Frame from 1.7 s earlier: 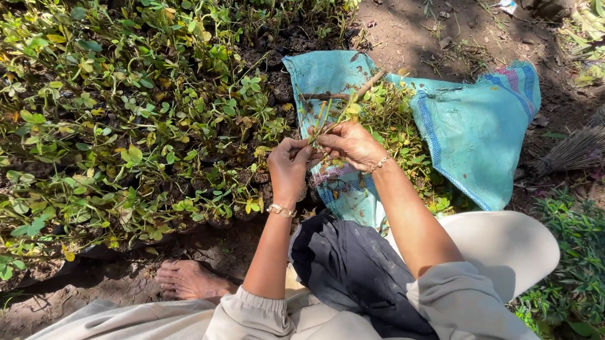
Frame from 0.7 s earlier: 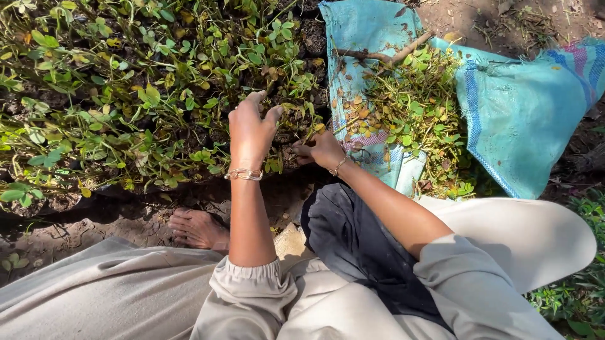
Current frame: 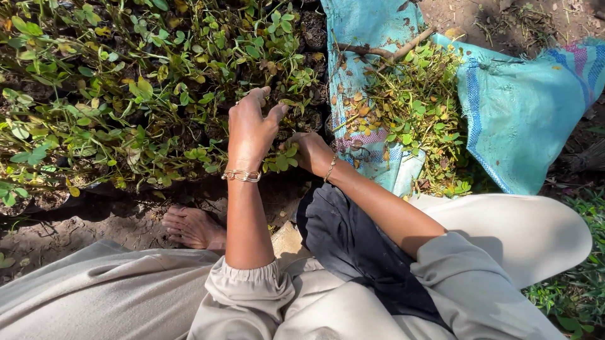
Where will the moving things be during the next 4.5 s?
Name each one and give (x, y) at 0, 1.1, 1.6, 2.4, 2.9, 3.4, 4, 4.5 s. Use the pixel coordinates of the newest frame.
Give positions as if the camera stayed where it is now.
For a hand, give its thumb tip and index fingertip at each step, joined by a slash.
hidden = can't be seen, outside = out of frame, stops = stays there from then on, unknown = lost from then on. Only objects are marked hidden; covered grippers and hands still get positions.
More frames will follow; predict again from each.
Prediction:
small bunch of leafy cuttings: hidden hidden hidden hidden hidden (332, 95) (344, 87) (330, 69)
left hand: (282, 108)/(264, 90) (286, 104)/(267, 84) (297, 102)/(278, 85) (318, 103)/(303, 85) (343, 111)/(343, 101) (324, 112)/(325, 116) (334, 107)/(342, 107) (338, 101)/(339, 94)
right hand: (289, 156)/(288, 148) (293, 158)/(293, 145) (293, 146)/(293, 145) (483, 78)/(482, 67) (456, 84)/(447, 79) (419, 85)/(416, 78) (421, 65)/(416, 74) (412, 72)/(415, 75)

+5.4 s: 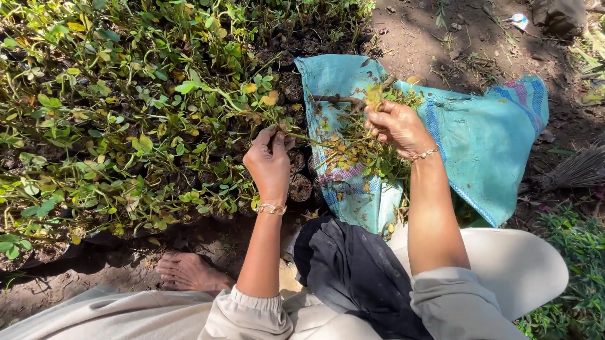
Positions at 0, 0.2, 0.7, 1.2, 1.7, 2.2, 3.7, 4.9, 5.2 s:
small bunch of leafy cuttings: (260, 115) (266, 115) (258, 111) (275, 109) (311, 117) (308, 117) (287, 149) (291, 135) (291, 135)
left hand: (278, 135)/(282, 129) (280, 136)/(283, 130) (276, 133)/(279, 127) (284, 137)/(289, 132) (301, 145)/(306, 141) (302, 146)/(305, 140) (259, 137)/(242, 116) (277, 137)/(267, 117) (283, 137)/(273, 118)
right hand: (372, 114)/(369, 113) (345, 150)/(344, 147) (318, 174)/(316, 172) (320, 123)/(321, 128) (309, 128)/(310, 131) (309, 130)/(315, 135) (296, 160)/(298, 162) (398, 119)/(410, 109) (403, 109)/(416, 112)

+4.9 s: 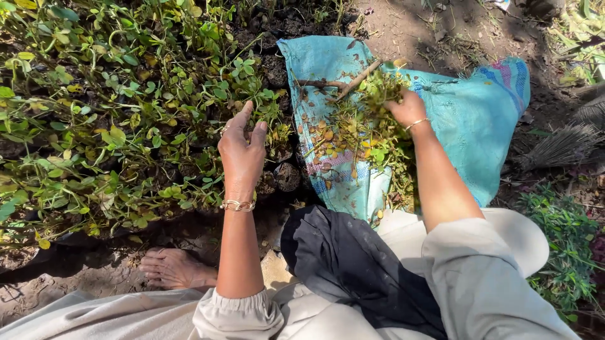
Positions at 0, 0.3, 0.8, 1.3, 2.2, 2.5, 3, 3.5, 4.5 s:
small bunch of leafy cuttings: hidden hidden hidden hidden (342, 118) (333, 124) (305, 108) (295, 99) (295, 103)
left hand: (260, 126)/(248, 104) (266, 126)/(255, 105) (268, 127)/(258, 107) (275, 129)/(269, 112) (346, 151)/(338, 126) (341, 148)/(343, 143) (299, 137)/(306, 135) (309, 135)/(311, 126) (301, 133)/(303, 126)
right hand: (385, 103)/(397, 92) (390, 93)/(403, 96) (358, 118)/(349, 109) (395, 78)/(392, 78) (381, 87)/(373, 96) (374, 88)/(365, 97) (415, 59)/(404, 71) (370, 93)/(361, 82) (323, 123)/(322, 115)

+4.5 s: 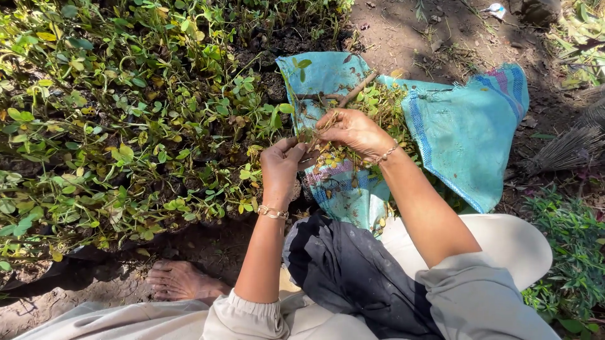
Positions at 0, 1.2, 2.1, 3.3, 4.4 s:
small bunch of leafy cuttings: (295, 118) (287, 113) (289, 123) (307, 118) (307, 162)
left hand: (301, 146)/(303, 139) (290, 147)/(295, 150) (295, 148)/(303, 155) (298, 153)/(305, 166) (259, 159)/(248, 151)
right hand: (321, 136)/(321, 128) (331, 101)/(338, 89) (302, 137)/(312, 135) (298, 136)/(311, 131) (288, 176)/(299, 167)

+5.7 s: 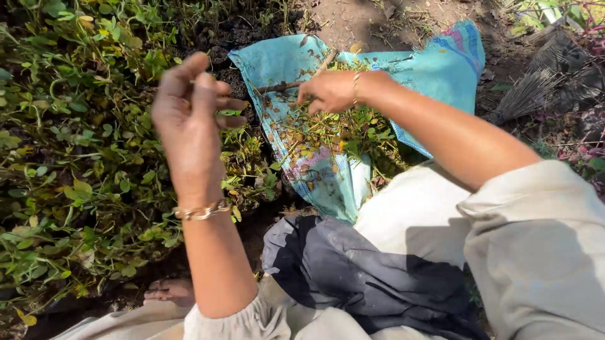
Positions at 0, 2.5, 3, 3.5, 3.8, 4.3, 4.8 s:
bent wooden stick: (310, 80) (310, 80) (411, 83) outside (241, 60) (243, 59) (237, 71)
left hand: (209, 77)/(206, 56) (343, 86)/(344, 43) outside (35, 147)/(34, 109) outside outside outside
right hand: (308, 112)/(303, 102) (414, 97)/(411, 79) (428, 114)/(424, 117) outside (288, 76)/(272, 65) (247, 90)/(236, 67) (240, 81)/(232, 83)

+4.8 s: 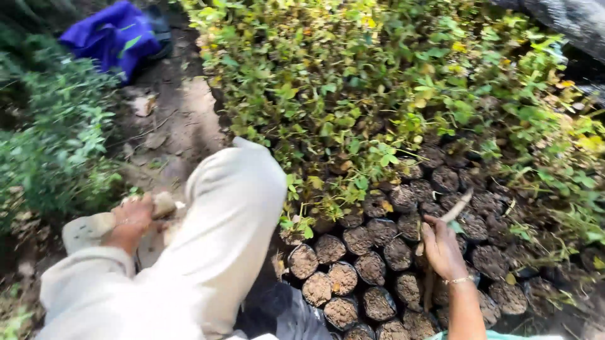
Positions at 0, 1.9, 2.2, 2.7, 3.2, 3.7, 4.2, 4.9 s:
bent wooden stick: (441, 223) (460, 270) outside (574, 147) (485, 125) (472, 125) (492, 123) (596, 171)
left hand: (164, 225)/(148, 203) (223, 145)/(237, 113) (331, 194)/(345, 176) (433, 215)/(440, 181) (437, 195)/(439, 171) (436, 188)/(438, 177) (450, 198)/(441, 183) (508, 232)/(516, 211)
right hand: (425, 227)/(426, 220) (450, 259)/(459, 260) outside (565, 125)/(529, 145) (473, 112)/(462, 130) (458, 117)/(448, 138) (480, 109)/(470, 133) (572, 157)/(550, 176)

